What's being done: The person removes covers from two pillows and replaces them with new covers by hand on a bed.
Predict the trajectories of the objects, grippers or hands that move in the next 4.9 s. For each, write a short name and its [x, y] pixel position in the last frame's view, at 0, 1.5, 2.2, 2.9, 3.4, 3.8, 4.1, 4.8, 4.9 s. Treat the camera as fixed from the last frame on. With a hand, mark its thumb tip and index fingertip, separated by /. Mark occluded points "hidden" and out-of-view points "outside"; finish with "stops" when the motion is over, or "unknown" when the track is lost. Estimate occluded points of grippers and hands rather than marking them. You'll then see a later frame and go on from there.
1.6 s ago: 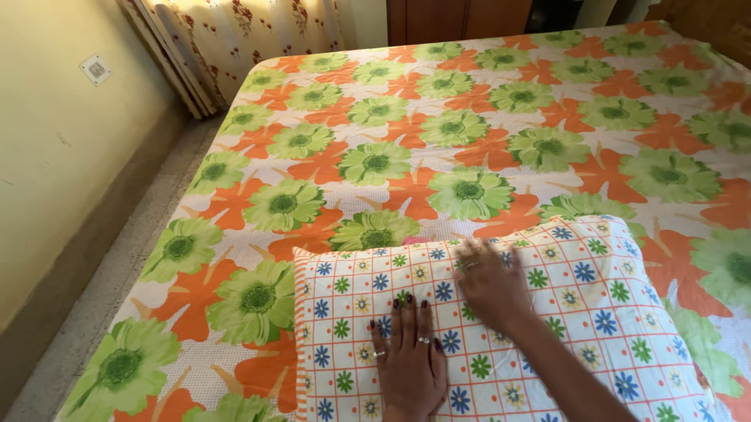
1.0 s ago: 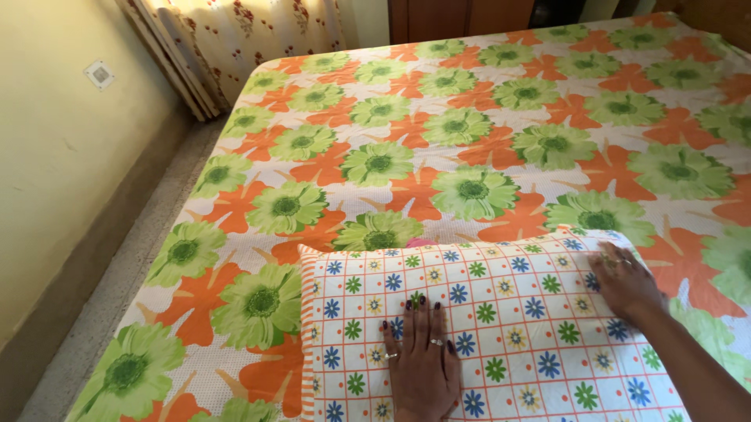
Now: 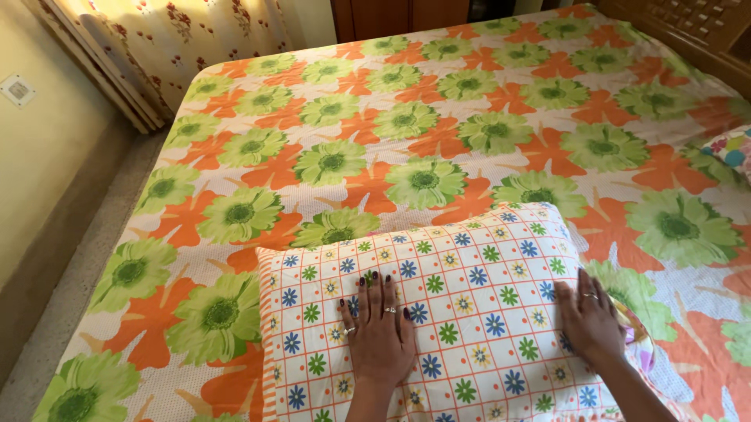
pillow in flower-checked and orange-striped cover: [437, 322] [437, 322] [437, 322] [439, 323] [447, 307] [448, 315] [450, 318] [451, 312] [452, 307]
left hand: [404, 316]/[386, 279] [410, 314]/[394, 277] [410, 311]/[393, 274] [494, 400]/[501, 339] [453, 374]/[483, 314] [445, 299]/[424, 262] [411, 298]/[386, 263] [408, 279]/[387, 261] [398, 264]/[387, 263]
right hand: [563, 286]/[586, 271] [583, 312]/[611, 300] [478, 325]/[485, 282] [494, 305]/[505, 268] [490, 287]/[514, 257] [489, 296]/[513, 262] [473, 304]/[500, 268] [472, 270]/[488, 241] [473, 260]/[487, 236]

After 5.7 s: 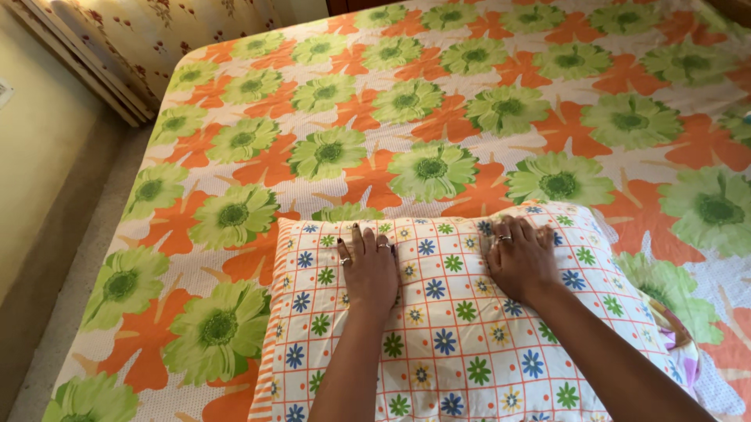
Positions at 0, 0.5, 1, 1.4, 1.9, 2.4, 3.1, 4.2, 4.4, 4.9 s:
pillow in flower-checked and orange-striped cover: [458, 319] [459, 320] [457, 320] [460, 319] [459, 327] [458, 342] [473, 372] [462, 268] [467, 288] [471, 327]
left hand: [386, 254]/[378, 236] [385, 248]/[378, 233] [379, 248]/[373, 235] [380, 248]/[370, 228] [379, 231]/[363, 216] [366, 246]/[360, 243] [361, 273]/[359, 272] [399, 308]/[363, 308] [411, 352]/[374, 375] [462, 351]/[409, 274]
right hand: [493, 247]/[499, 223] [498, 236]/[501, 229] [491, 222]/[505, 225] [489, 219]/[497, 217] [514, 241]/[507, 235] [523, 262]/[525, 262] [537, 264]/[543, 259] [531, 284]/[558, 284] [538, 327]/[557, 329] [472, 306]/[477, 256]

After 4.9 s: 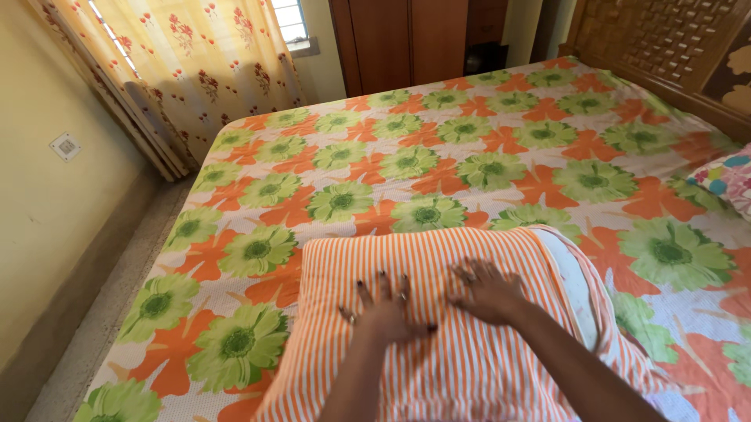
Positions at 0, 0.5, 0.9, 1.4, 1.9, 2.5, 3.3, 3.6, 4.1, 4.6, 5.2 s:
pillow in flower-checked and orange-striped cover: [452, 326] [445, 325] [445, 325] [445, 325] [445, 325] [445, 325] [436, 323] [438, 319] [438, 323] [440, 323] [440, 317]
left hand: [438, 329]/[401, 275] [388, 310]/[360, 282] [355, 292]/[338, 278] [419, 288]/[404, 260] [417, 289]/[403, 264] [465, 289]/[451, 262] [516, 313]/[500, 276] [512, 312]/[498, 277] [518, 312]/[502, 278] stops
right hand: [450, 301]/[455, 266] [450, 299]/[461, 266] [461, 298]/[475, 265] [476, 284]/[491, 256] [502, 281]/[523, 258] [528, 299]/[520, 278] [583, 292]/[585, 289] [534, 323]/[538, 312] [543, 368]/[550, 365] [560, 341]/[569, 345] [539, 265]/[549, 254]

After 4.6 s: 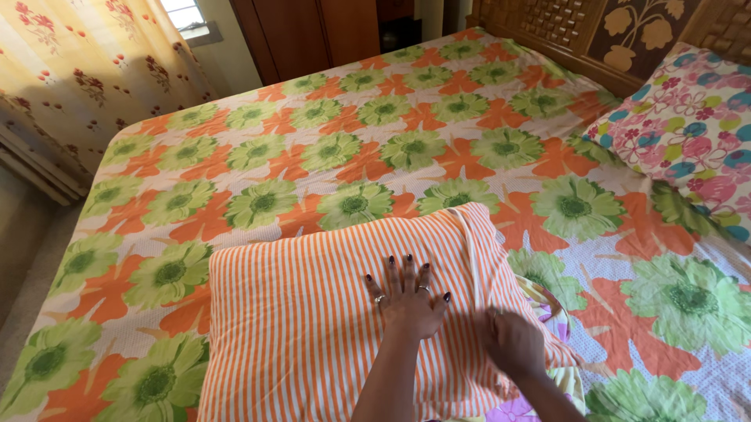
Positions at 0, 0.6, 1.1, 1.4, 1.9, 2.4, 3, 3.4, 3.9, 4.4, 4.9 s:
pillow in flower-checked and orange-striped cover: [370, 319] [371, 310] [365, 313] [364, 313] [370, 310] [371, 315] [371, 321] [372, 318] [371, 310] [375, 309] [379, 303]
left hand: [445, 296]/[424, 264] [443, 299]/[422, 268] [442, 302]/[422, 268] [442, 294]/[422, 264] [486, 296]/[486, 289] [494, 288]/[498, 275] [494, 337]/[502, 319] [500, 345]/[501, 327] [500, 281]/[496, 270] [467, 235]/[453, 240] [458, 221]/[446, 226]
right hand: [482, 316]/[490, 317] [459, 243]/[468, 230] [456, 271]/[457, 243] [478, 264]/[484, 252] [494, 270]/[501, 260] [483, 290]/[477, 281] [507, 332]/[505, 347] [501, 403]/[502, 401] [517, 283]/[510, 289] [470, 263]/[465, 254] [456, 244]/[456, 223]

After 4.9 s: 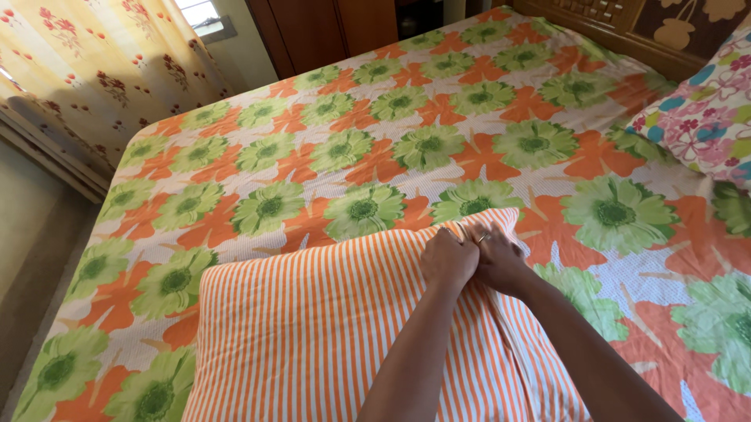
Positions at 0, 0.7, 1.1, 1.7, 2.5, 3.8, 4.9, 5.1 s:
pillow in flower-checked and orange-striped cover: [375, 334] [372, 336] [370, 342] [363, 357] [362, 360] [368, 326] [381, 333] [379, 332]
left hand: [467, 241]/[454, 244] [503, 265]/[492, 266] [507, 318]/[490, 277] [493, 351]/[490, 311] [431, 346]/[416, 301] [298, 282]/[294, 281] [298, 277]/[299, 272] [294, 287]/[295, 276]
right hand: [466, 265]/[467, 239] [500, 281]/[497, 290] [511, 333]/[508, 328] [508, 329]/[517, 311] [427, 308]/[432, 286] [446, 256]/[457, 257] [467, 278]/[454, 243] [456, 282]/[455, 241]

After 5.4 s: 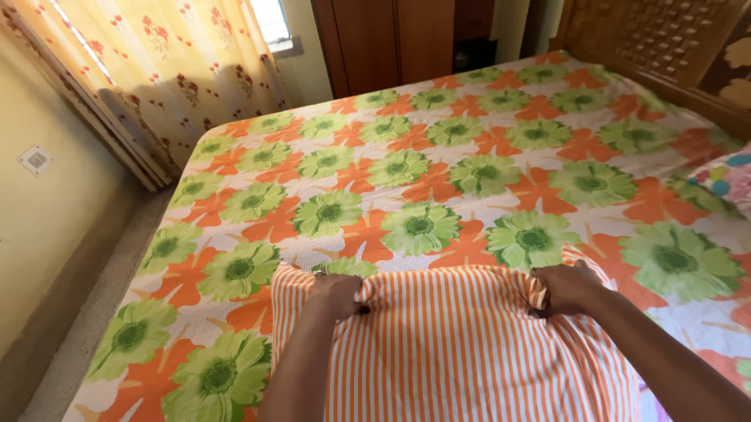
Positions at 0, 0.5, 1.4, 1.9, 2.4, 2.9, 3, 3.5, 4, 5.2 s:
pillow in flower-checked and orange-striped cover: [452, 352] [435, 257] [409, 358] [414, 372] [418, 359] [408, 350] [407, 348] [361, 355] outside outside
left hand: [366, 312]/[356, 292] [291, 224]/[307, 200] [405, 357]/[390, 322] [369, 350]/[353, 335] [320, 338]/[273, 336] [278, 314]/[239, 342] [271, 317]/[240, 341] [6, 368]/[90, 348] outside outside
right hand: [532, 318]/[533, 275] [562, 229]/[582, 175] [471, 347]/[481, 314] [508, 334]/[531, 327] [529, 346]/[560, 365] [570, 313]/[547, 320] [578, 307]/[555, 309] [582, 306]/[542, 297] [494, 303]/[460, 277] [220, 217]/[229, 204]

